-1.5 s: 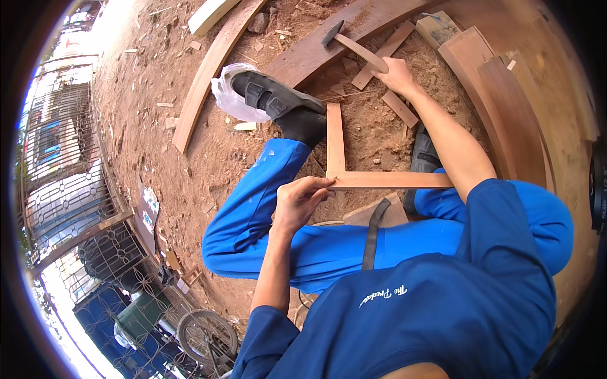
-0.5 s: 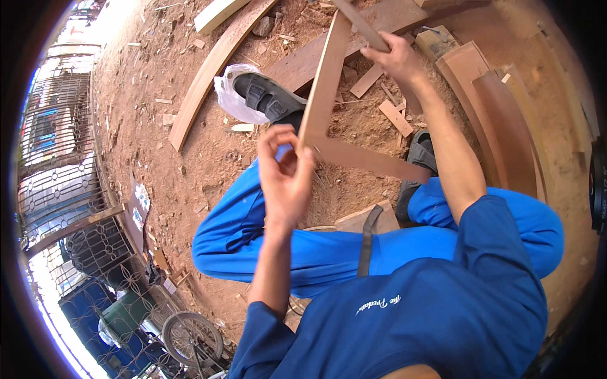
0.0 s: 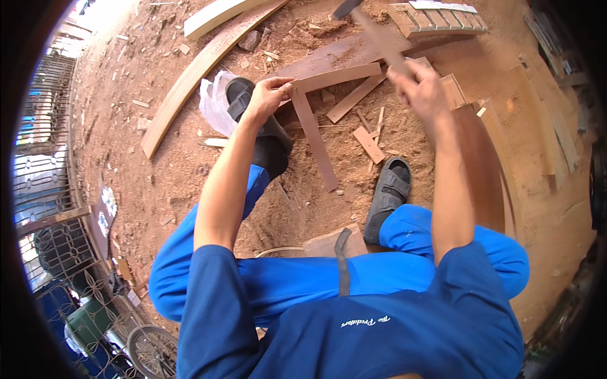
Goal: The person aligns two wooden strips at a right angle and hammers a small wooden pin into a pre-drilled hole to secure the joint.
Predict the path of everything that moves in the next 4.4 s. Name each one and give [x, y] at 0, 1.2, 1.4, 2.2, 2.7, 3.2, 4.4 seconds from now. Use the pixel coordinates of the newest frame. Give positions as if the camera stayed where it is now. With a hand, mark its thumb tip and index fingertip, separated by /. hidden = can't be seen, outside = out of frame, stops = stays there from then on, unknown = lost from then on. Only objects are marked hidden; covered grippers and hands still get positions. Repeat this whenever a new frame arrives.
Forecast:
L-shaped pair of joined wooden strips: [301, 89] [316, 84] stops
hammer with wooden handle: [389, 52] [342, 79] [347, 64] [341, 90] [351, 74] [368, 70] [336, 114]
left hand: [294, 83]/[295, 80] [311, 92]/[302, 74] [324, 104]/[306, 79] stops
right hand: [392, 75]/[391, 72] [359, 97]/[360, 96] [366, 86]/[365, 85] [358, 101]/[361, 105] [363, 96]/[363, 96] [373, 92]/[370, 91] [348, 129]/[351, 119]

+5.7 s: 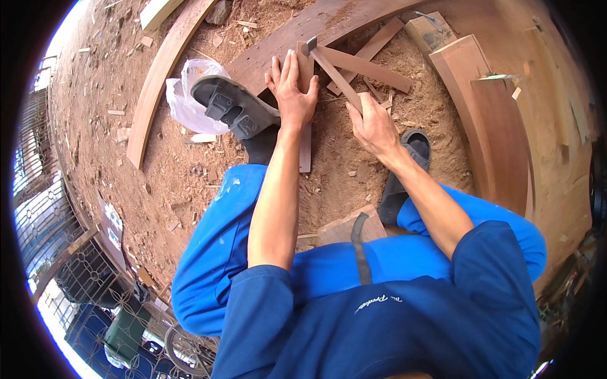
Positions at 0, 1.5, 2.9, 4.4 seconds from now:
L-shaped pair of joined wooden strips: [305, 54] [357, 67] [405, 115] [342, 81]
hammer with wooden handle: [345, 89] [366, 157] stops
left hand: [317, 78]/[295, 50] [349, 97]/[349, 58] [401, 144]/[387, 118] [331, 89]/[331, 82]
right hand: [352, 105]/[358, 100] [377, 86]/[366, 89] [414, 64]/[370, 54] [368, 74]/[349, 74]

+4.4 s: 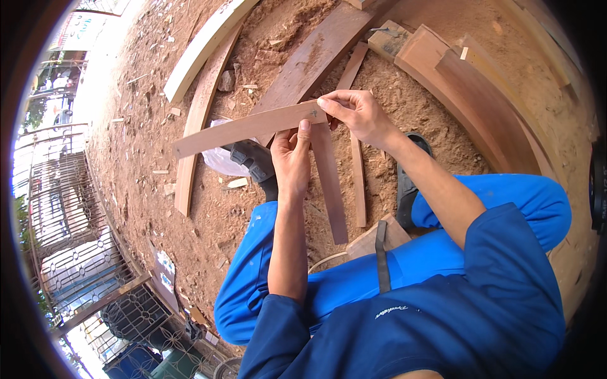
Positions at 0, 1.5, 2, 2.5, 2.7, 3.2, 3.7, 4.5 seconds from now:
L-shaped pair of joined wooden strips: [311, 114] [314, 116] [314, 116] [307, 117] [309, 118] [314, 120] [313, 114] [370, 81]
left hand: [304, 122]/[308, 117] [312, 123]/[314, 115] [313, 127]/[311, 117] [304, 127]/[303, 118] [306, 128]/[303, 119] [312, 130]/[310, 121] [310, 126]/[305, 114] [213, 129]/[217, 129]
right hand: [321, 102]/[316, 107] [322, 118]/[318, 106] [322, 119]/[319, 106] [316, 122]/[313, 109] [317, 123]/[314, 111] [322, 125]/[318, 115] [322, 120]/[315, 111] [379, 81]/[373, 80]

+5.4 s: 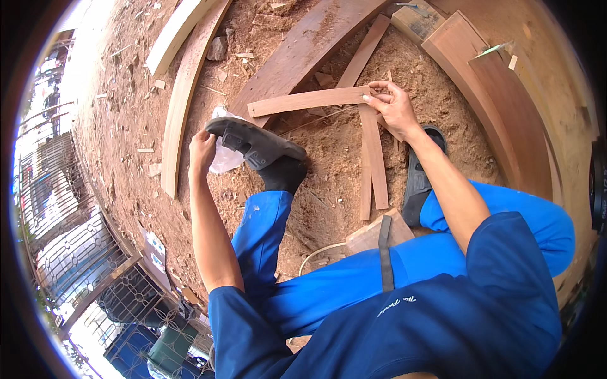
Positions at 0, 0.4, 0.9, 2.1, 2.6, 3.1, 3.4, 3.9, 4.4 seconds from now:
L-shaped pair of joined wooden strips: [360, 96] [347, 94] [345, 104] [395, 88] [380, 93] [373, 62] [339, 47] [314, 53] [327, 82]
translucent white plastic bag: [225, 155] [234, 167] [240, 170] [247, 166] stops
left hand: [214, 133]/[217, 132] [230, 150]/[230, 142] [238, 146]/[234, 133] [246, 161]/[245, 151] [241, 159]/[241, 151] [241, 157]/[243, 151] [241, 153]/[242, 150] [249, 159]/[247, 148] [249, 158]/[251, 155]
right hand: [366, 97]/[368, 88] [353, 93]/[356, 85] [351, 110]/[354, 96] [404, 86]/[402, 83] [386, 94]/[387, 86] [380, 63]/[381, 59] [346, 44]/[348, 42] [317, 51]/[324, 45] [334, 80]/[336, 75]

